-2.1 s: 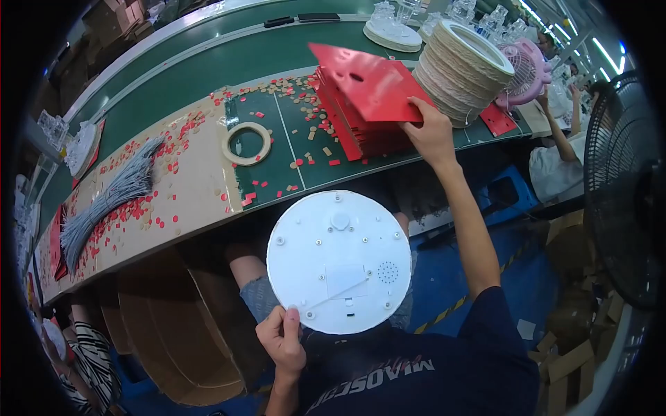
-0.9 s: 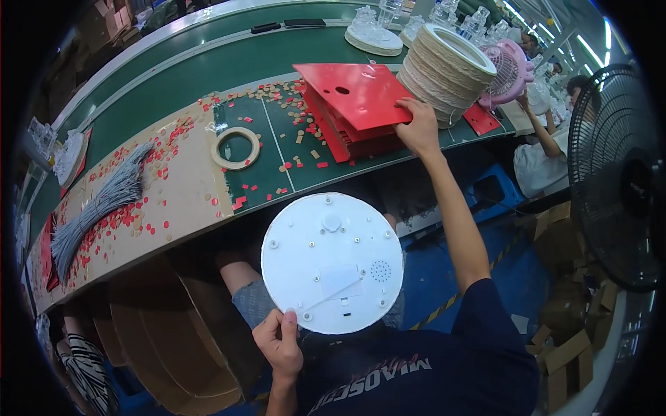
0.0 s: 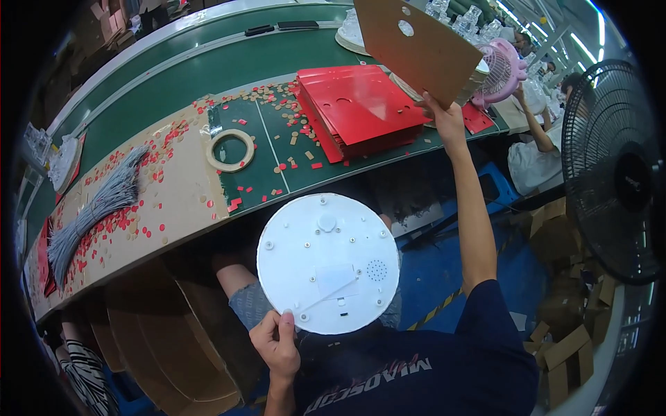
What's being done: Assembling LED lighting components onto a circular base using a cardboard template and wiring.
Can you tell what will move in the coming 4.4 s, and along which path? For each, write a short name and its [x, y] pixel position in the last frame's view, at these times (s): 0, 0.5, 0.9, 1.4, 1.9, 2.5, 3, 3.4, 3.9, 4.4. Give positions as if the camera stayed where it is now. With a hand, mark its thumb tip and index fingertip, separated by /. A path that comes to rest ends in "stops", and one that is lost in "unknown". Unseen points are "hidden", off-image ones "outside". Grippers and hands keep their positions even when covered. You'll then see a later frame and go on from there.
white round plastic lamp base: [328, 263] [329, 263] [328, 262] [319, 285] [326, 262] [314, 268] hidden hidden hidden hidden
red and brown cardboard template with holes: [416, 50] [454, 57] [458, 83] [330, 257] [406, 164] [335, 253] [324, 267] [318, 265] [312, 274] [319, 264]
left hand: [284, 310]/[288, 334] [282, 308]/[287, 332] [284, 308]/[287, 331] [282, 310]/[290, 326] [281, 306]/[286, 330] [253, 323]/[288, 312] [289, 317]/[293, 312] [278, 316]/[281, 307] [271, 271]/[235, 224] [284, 256]/[260, 209]
right hand: [426, 91]/[420, 91] [449, 112]/[440, 101] [444, 143]/[429, 135] [403, 215]/[391, 207] [487, 168]/[479, 154] [405, 291]/[413, 247] [396, 296]/[404, 255] [391, 292]/[395, 254] [384, 300]/[386, 260] [388, 296]/[394, 257]

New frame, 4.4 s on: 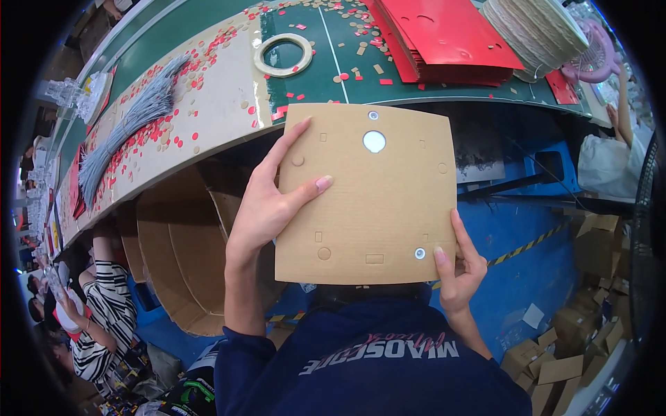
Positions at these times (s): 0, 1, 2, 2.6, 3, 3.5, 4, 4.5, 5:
red and brown cardboard template with holes: [367, 196] [356, 205] [352, 189] [362, 186] [342, 193] [356, 187] [365, 176] [365, 186] [360, 187]
left hand: [328, 179]/[309, 121] [327, 261]/[303, 189] [344, 261]/[315, 237] [382, 287]/[405, 238] [389, 278]/[405, 236] [391, 287]/[403, 234] [374, 280]/[391, 226] [367, 282]/[388, 228] [354, 281]/[396, 232]
right hand: [434, 252]/[453, 209] [406, 213]/[411, 134] [431, 243]/[428, 201] [231, 106]/[226, 96] [180, 97]/[181, 92] [235, 49]/[240, 48] unknown

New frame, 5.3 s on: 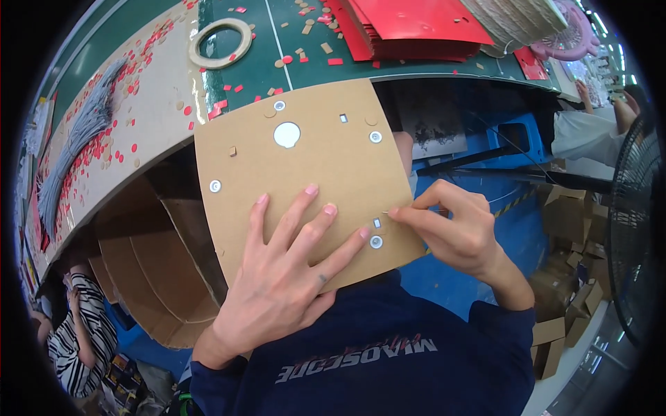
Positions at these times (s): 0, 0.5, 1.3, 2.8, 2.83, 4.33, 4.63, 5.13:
red and brown cardboard template with holes: [309, 189] [306, 183] [305, 188] [301, 185] [302, 186] [305, 174] [304, 170] [314, 167]
thin gray wire tie: [442, 211] [493, 176] [484, 164] [482, 161] [481, 164] [457, 172] [433, 185] [384, 211]
left hand: [318, 292]/[364, 239] [317, 295]/[367, 239] [324, 296]/[368, 241] [320, 293]/[367, 242] [320, 294]/[367, 242] [385, 221]/[375, 202] [380, 226]/[374, 210] [329, 248]/[328, 232]
right hand: [412, 218]/[396, 208] [416, 231]/[391, 215] [416, 232]/[394, 213] [426, 230]/[400, 207] [427, 230]/[401, 208] [393, 245]/[388, 201] [390, 257]/[388, 200] [401, 243]/[393, 182]

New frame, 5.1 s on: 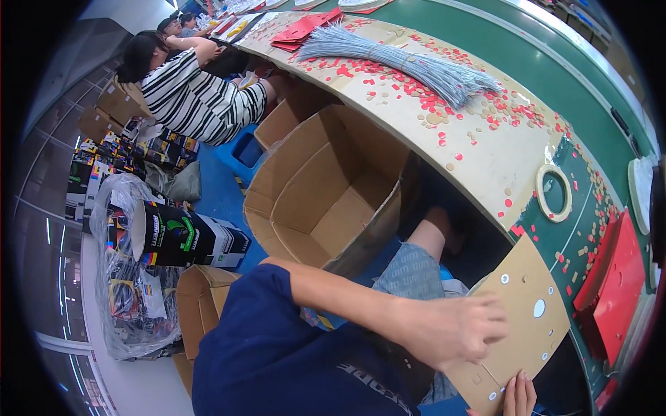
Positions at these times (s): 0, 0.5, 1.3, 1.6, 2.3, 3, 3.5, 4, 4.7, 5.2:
red and brown cardboard template with holes: [507, 324] [505, 320] [496, 326] [496, 326] [496, 324] [501, 327] [505, 328] [500, 339] [500, 333] [491, 331]
thin gray wire tie: [499, 385] [524, 392] [520, 394] [517, 394] [510, 393] [523, 394] [508, 388] [500, 398] [506, 390] [500, 395]
left hand: [458, 364]/[467, 358] [435, 364]/[452, 337] [422, 375]/[450, 342] [424, 375]/[443, 345] [428, 374]/[440, 344] [432, 379]/[465, 326] [419, 388]/[478, 319] [443, 346]/[455, 344] [454, 321]/[457, 322] [455, 305]/[498, 278]
right hand: [472, 403]/[514, 376] [475, 374]/[482, 355] [464, 383]/[471, 356] [461, 386]/[470, 353] [460, 386]/[470, 354] [468, 388]/[483, 361] [464, 383]/[476, 360] [451, 383]/[464, 367] [427, 387]/[456, 355] [447, 412]/[479, 394]

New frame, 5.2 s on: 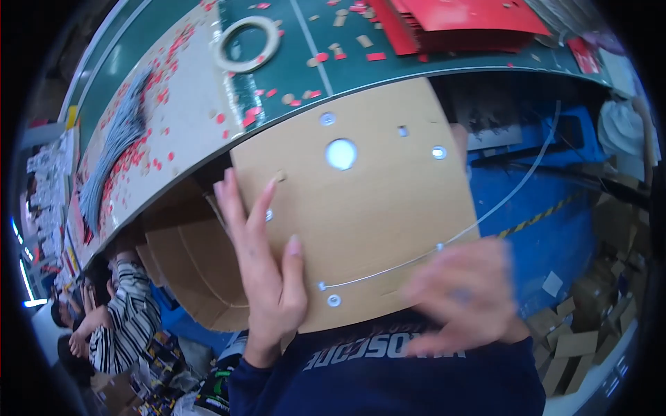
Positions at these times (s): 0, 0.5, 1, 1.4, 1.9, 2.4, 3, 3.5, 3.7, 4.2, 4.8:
red and brown cardboard template with holes: [356, 206] [380, 201] [362, 216] [357, 225] [354, 222] [354, 221] [354, 221] [355, 220] [356, 220] [356, 216] [356, 229]
thin gray wire tie: [458, 235] [512, 192] [521, 215] [512, 216] [495, 246] [493, 251] [489, 245] [489, 248] [488, 248] [485, 247] [517, 199]
left hand: [292, 240]/[276, 182] [385, 287]/[414, 236] [393, 267]/[413, 210] [396, 274]/[420, 208] [401, 276]/[420, 207] [401, 275]/[401, 188] [403, 274]/[403, 182] [403, 274]/[402, 183] [405, 275]/[402, 183] [405, 275]/[399, 166] [373, 188]/[372, 169]
right hand: [422, 313]/[424, 270] [599, 113]/[586, 83] [561, 89]/[545, 54] unknown

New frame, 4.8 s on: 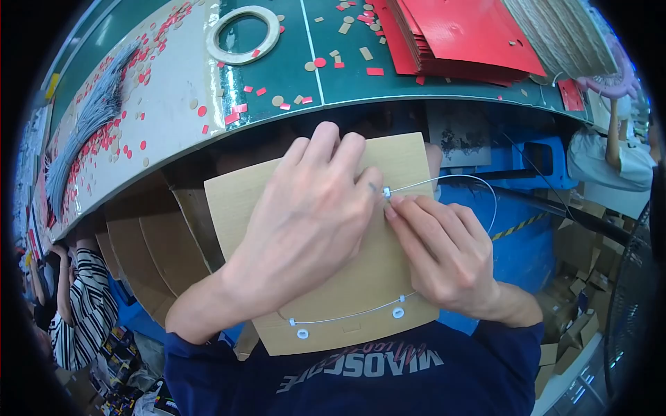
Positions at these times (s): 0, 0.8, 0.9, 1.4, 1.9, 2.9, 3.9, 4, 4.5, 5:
red and brown cardboard template with holes: [331, 244] [352, 237] [348, 238] [335, 240] [334, 239] [334, 236] [337, 238] [337, 239] [345, 242] [348, 225]
thin gray wire tie: [489, 224] [413, 288] [420, 284] [401, 294] [402, 293] [411, 284] [415, 284] [416, 284] [384, 302] [389, 291]
left hand: [349, 205]/[351, 186] [281, 207]/[275, 196] [281, 211]/[283, 165] [277, 213]/[240, 128] [284, 206]/[250, 128] [281, 202]/[247, 122] [285, 211]/[241, 123] [286, 208]/[242, 131] [273, 204]/[266, 210] [270, 196]/[266, 190]
right hand: [417, 236]/[399, 209] [364, 209]/[338, 192] [355, 203]/[329, 189] [346, 211]/[308, 197] [377, 223]/[329, 192] [368, 224]/[316, 196] [361, 219]/[315, 192] [361, 220]/[319, 193] [337, 255]/[315, 198] [443, 244]/[455, 212]

